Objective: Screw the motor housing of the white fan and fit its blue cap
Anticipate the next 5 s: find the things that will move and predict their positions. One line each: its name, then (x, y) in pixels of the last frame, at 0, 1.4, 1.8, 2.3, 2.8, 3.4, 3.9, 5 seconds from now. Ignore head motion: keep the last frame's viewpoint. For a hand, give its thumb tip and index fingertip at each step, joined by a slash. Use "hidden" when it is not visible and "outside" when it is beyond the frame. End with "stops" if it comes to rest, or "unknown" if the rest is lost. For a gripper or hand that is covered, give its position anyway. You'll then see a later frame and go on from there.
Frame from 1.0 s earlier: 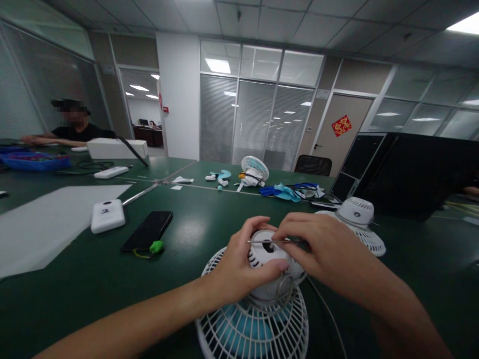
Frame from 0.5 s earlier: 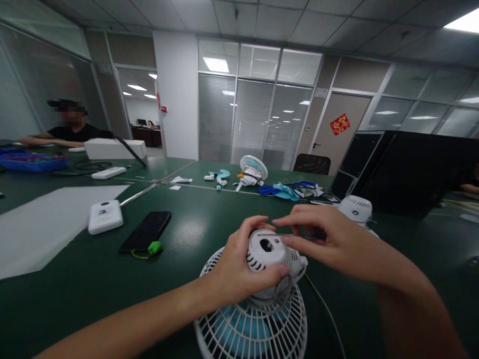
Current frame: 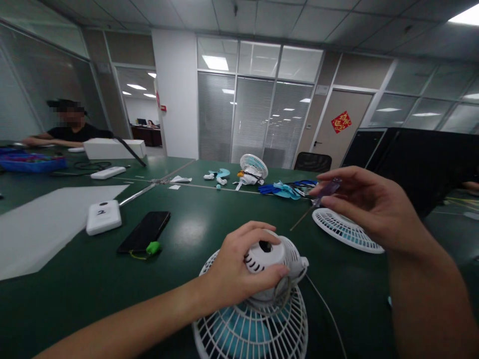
screwdriver with clear purple handle: (316, 203) (293, 202) (286, 203) (288, 205) (290, 205) (292, 206) (292, 206) (296, 207)
left hand: (287, 268)/(282, 246) (286, 272)/(276, 235) (287, 270)/(275, 233) (287, 272)/(276, 232) (287, 271)/(279, 244) stops
right hand: (316, 200)/(317, 180) (293, 185)/(291, 167) (292, 188)/(287, 161) (294, 184)/(289, 171) (294, 186)/(288, 170) (297, 186)/(289, 171) (301, 184)/(289, 165) (292, 190)/(300, 180)

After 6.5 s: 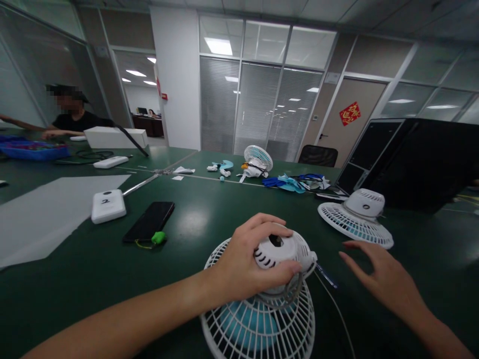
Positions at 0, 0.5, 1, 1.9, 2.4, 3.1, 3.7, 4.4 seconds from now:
light blue round cap: (409, 304) (406, 305) (394, 301) hidden hidden hidden hidden hidden
left hand: (301, 270)/(296, 237) (301, 268)/(296, 237) (300, 269)/(295, 232) (300, 270)/(268, 202) (301, 271)/(269, 204) (301, 272)/(275, 205) (301, 271)/(277, 209) (302, 269)/(289, 226)
right hand: (339, 256)/(342, 249) (381, 293)/(375, 273) unknown

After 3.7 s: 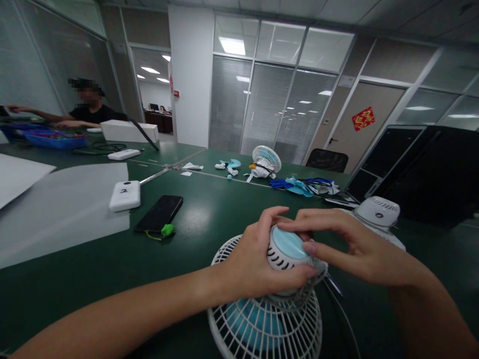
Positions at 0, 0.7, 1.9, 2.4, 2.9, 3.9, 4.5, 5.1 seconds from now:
left hand: (314, 275)/(291, 211) (316, 274)/(303, 229) (299, 246)/(292, 224) (301, 256)/(293, 227) (296, 251)/(292, 227) (294, 247)/(294, 230) (285, 237)/(289, 221) (278, 232)/(281, 208)
right hand: (297, 243)/(277, 231) (283, 237)/(306, 243) (294, 241)/(276, 232) (274, 237)/(304, 237) (282, 233)/(311, 244) (287, 238)/(284, 232) (277, 257)/(279, 240) (269, 290)/(271, 226)

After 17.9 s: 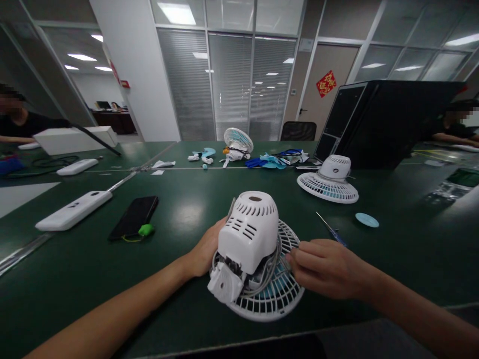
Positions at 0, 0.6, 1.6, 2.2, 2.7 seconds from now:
white fan with blue blades: (254, 255) (254, 257) (254, 259) (258, 259) (265, 260)
left hand: (240, 253)/(247, 228) (235, 256)/(244, 227) (236, 249)/(251, 232) (232, 238)/(247, 228) (238, 244)/(243, 227)
right hand: (291, 266)/(299, 278) (283, 265)/(270, 261) (276, 266)/(288, 279) (327, 324)/(308, 298) (374, 226)/(370, 222)

